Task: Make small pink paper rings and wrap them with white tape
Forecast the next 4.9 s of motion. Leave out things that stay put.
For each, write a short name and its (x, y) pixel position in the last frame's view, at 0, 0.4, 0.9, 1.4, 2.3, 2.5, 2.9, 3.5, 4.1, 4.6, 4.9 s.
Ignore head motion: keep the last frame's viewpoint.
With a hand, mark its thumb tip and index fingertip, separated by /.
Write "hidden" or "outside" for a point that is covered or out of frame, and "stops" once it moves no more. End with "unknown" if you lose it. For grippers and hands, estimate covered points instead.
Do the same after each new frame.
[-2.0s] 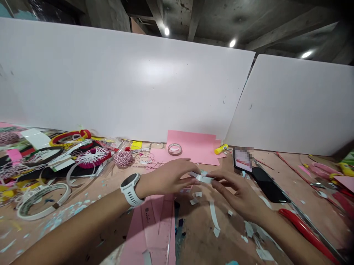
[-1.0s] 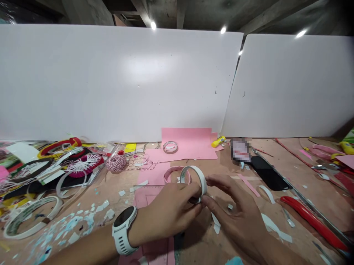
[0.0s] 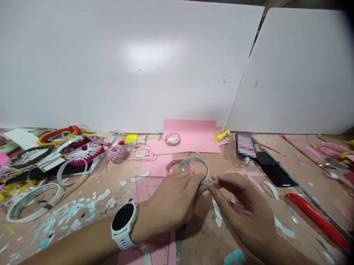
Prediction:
white tape roll: (194, 173) (190, 166) (192, 170) (160, 135) (158, 147) stops
pink paper ring with white tape: (178, 169) (178, 169) (178, 169) (178, 169) (188, 172) (190, 174) (195, 180) (195, 182) (195, 182) (196, 180) (198, 180)
left hand: (202, 190)/(203, 187) (192, 185)/(202, 175) (199, 184)/(203, 178) (166, 141)/(164, 146) (185, 182)/(193, 186) (189, 185)/(199, 190) (193, 189)/(205, 191) (196, 191)/(204, 193) (198, 191)/(204, 196) (200, 190)/(207, 195) (203, 192)/(216, 188)
right hand: (213, 192)/(216, 179) (209, 188)/(207, 186) (216, 194)/(209, 186) (211, 201)/(204, 201) (204, 192)/(201, 195) (204, 191)/(201, 193) (205, 192)/(204, 178) (203, 189)/(208, 183) (204, 187)/(209, 185) (205, 186)/(214, 178) (207, 186)/(206, 181)

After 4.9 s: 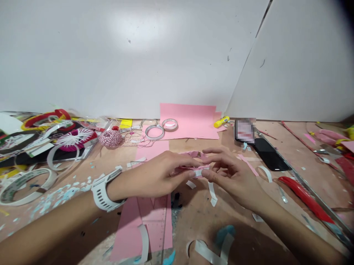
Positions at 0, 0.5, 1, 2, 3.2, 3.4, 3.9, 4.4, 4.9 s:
pink paper ring with white tape: (195, 164) (192, 171) (197, 152) (198, 162) (201, 158) (197, 164) (192, 163) (207, 166) (200, 162)
left hand: (200, 175)/(213, 171) (202, 181)/(212, 178) (189, 153)/(188, 122) (201, 166)/(196, 135) (203, 173)/(203, 144) (201, 165)/(200, 142) (187, 141)/(191, 141) (202, 180)/(209, 153) (203, 175)/(206, 164)
right hand: (204, 169)/(203, 165) (207, 174)/(199, 174) (216, 172)/(208, 171) (210, 168)/(209, 159) (209, 177)/(209, 163) (206, 184)/(208, 162) (201, 182)/(202, 163) (222, 155)/(218, 149) (206, 173)/(207, 160)

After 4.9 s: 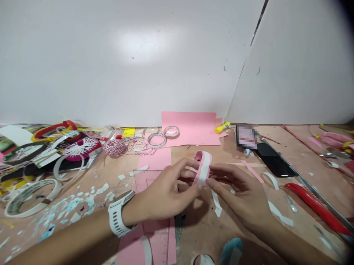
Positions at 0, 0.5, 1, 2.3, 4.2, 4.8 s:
pink paper ring with white tape: (202, 170) (196, 172) (194, 172) (195, 173) (192, 173) (192, 173)
left hand: (205, 184)/(207, 173) (202, 188)/(203, 193) (203, 186)/(206, 192) (204, 188)/(210, 196) (201, 190)/(204, 196) (202, 190)/(206, 195)
right hand: (208, 182)/(209, 168) (213, 184)/(208, 183) (211, 184)/(206, 178) (211, 185)/(207, 182) stops

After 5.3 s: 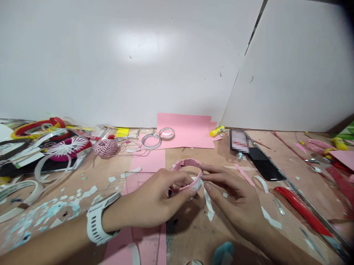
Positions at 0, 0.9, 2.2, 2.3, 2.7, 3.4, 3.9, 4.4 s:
pink paper ring with white tape: (187, 176) (188, 175) (186, 170) (187, 171) (190, 179) (197, 187) stops
left hand: (199, 189)/(204, 199) (198, 190)/(202, 198) (194, 187)/(197, 192) (194, 188)/(198, 191) (196, 202)/(200, 204) (201, 205)/(204, 212) (199, 208)/(214, 216) (201, 205)/(210, 217)
right hand: (208, 186)/(202, 179) (205, 187)/(201, 184) (205, 191)/(203, 182) (204, 192)/(202, 180) (202, 192)/(203, 162) (205, 198)/(207, 168) (205, 199)/(204, 171) (205, 199)/(204, 171)

